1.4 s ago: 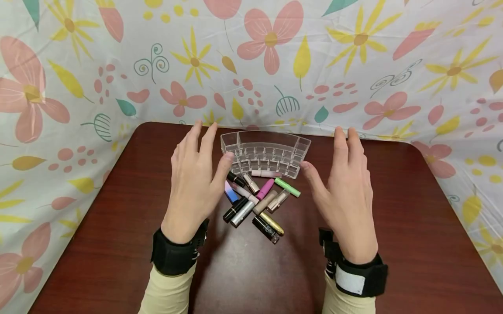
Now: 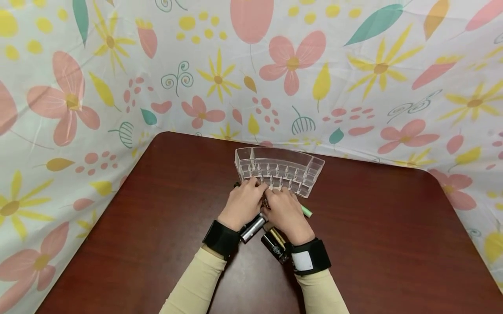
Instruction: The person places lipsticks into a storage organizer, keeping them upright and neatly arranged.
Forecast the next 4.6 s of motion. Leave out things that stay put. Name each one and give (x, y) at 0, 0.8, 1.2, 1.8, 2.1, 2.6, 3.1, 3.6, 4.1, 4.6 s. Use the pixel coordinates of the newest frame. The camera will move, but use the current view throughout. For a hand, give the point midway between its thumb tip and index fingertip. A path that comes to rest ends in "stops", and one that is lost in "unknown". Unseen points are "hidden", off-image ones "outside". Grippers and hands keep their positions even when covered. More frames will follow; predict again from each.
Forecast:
silver lipstick with clear cap: hidden hidden (265, 191) (265, 171) (269, 172) (281, 187) (290, 191) (282, 184) (275, 182) (258, 177)
left hand: (273, 191) (270, 193) (269, 189) (268, 166) (272, 163) (289, 182) (299, 187) (294, 181) (285, 180) (270, 174)
right hand: (272, 201) (273, 200) (275, 192) (284, 176) (286, 178) (291, 181) (300, 175) (293, 172) (281, 174) (266, 167)

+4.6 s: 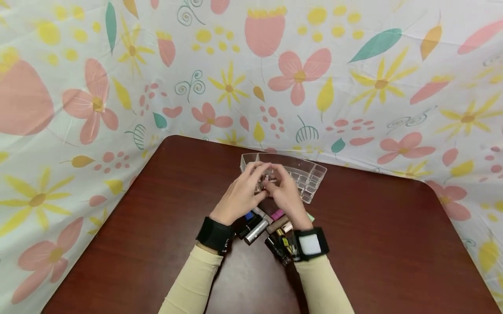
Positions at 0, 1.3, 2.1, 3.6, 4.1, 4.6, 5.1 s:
silver lipstick with clear cap: (266, 180) (250, 172) (253, 167) stops
silver lipstick with clear cap: (288, 227) (288, 227) (288, 227) (288, 227) (288, 227) (296, 220) (302, 215)
left hand: (275, 177) (257, 182) (260, 173) (273, 184) (277, 188) (304, 207) (300, 221)
right hand: (271, 171) (258, 165) (303, 158) (320, 187) (317, 190) (320, 201) (307, 215)

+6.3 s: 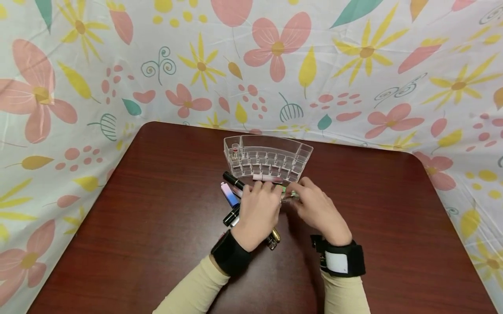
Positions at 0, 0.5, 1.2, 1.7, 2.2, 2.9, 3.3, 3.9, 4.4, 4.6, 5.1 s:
silver lipstick with clear cap: (288, 194) (278, 181) (274, 180) (268, 179) (268, 178) (268, 177) (269, 177) stops
left hand: (286, 199) (280, 183) (278, 181) (270, 179) (270, 178) (269, 177) (269, 177) (269, 177) (272, 182) (278, 184) (284, 182)
right hand: (296, 198) (296, 184) (297, 184) (291, 183) (291, 183) (290, 182) (291, 181) (291, 181) (294, 177) (295, 171) (285, 166)

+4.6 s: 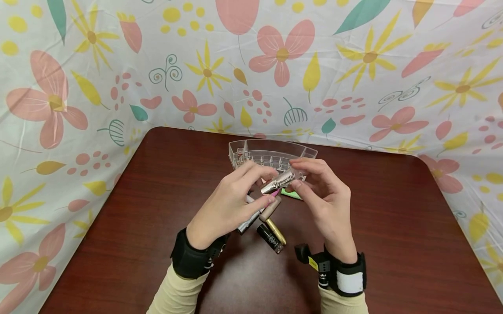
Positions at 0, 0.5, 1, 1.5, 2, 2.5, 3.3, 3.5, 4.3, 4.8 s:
silver lipstick with clear cap: (279, 181) (277, 183) (275, 180) (274, 178) (273, 179) (271, 179) (264, 188) (258, 176) (249, 151) (248, 158)
left hand: (284, 187) (290, 185) (287, 178) (285, 178) (285, 179) (278, 178) (247, 169) stops
right hand: (301, 174) (291, 169) (285, 171) (283, 172) (282, 172) (278, 172) (271, 178) (265, 165) (257, 144) (255, 152)

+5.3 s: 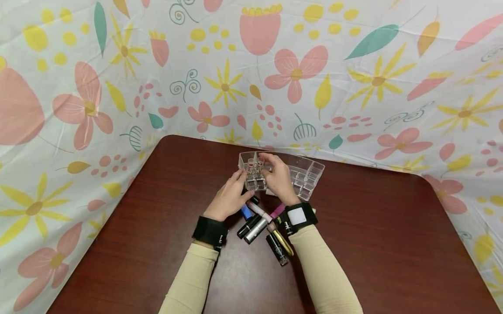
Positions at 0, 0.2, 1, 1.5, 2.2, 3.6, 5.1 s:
pale pink lipstick: (272, 193) (272, 193) (272, 193) (272, 193) (272, 193) (284, 196) (284, 184)
left hand: (258, 180) (258, 180) (282, 178) (289, 190) (288, 194) (282, 199) (283, 183)
right hand: (269, 161) (273, 162) (323, 186) (313, 190) (298, 193) (296, 199) (297, 185)

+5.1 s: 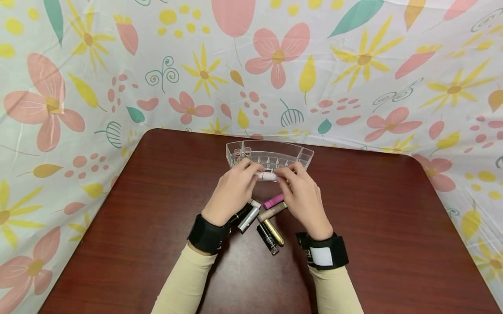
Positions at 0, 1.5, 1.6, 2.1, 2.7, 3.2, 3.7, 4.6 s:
pale pink lipstick: (268, 176) (271, 178) (270, 178) (269, 182) (268, 183) (277, 181) (275, 184) (270, 185)
left hand: (269, 174) (271, 179) (270, 179) (272, 183) (271, 185) (291, 182) stops
right hand: (284, 176) (297, 180) (295, 181) (288, 185) (286, 183) (296, 167) (291, 167) (279, 174)

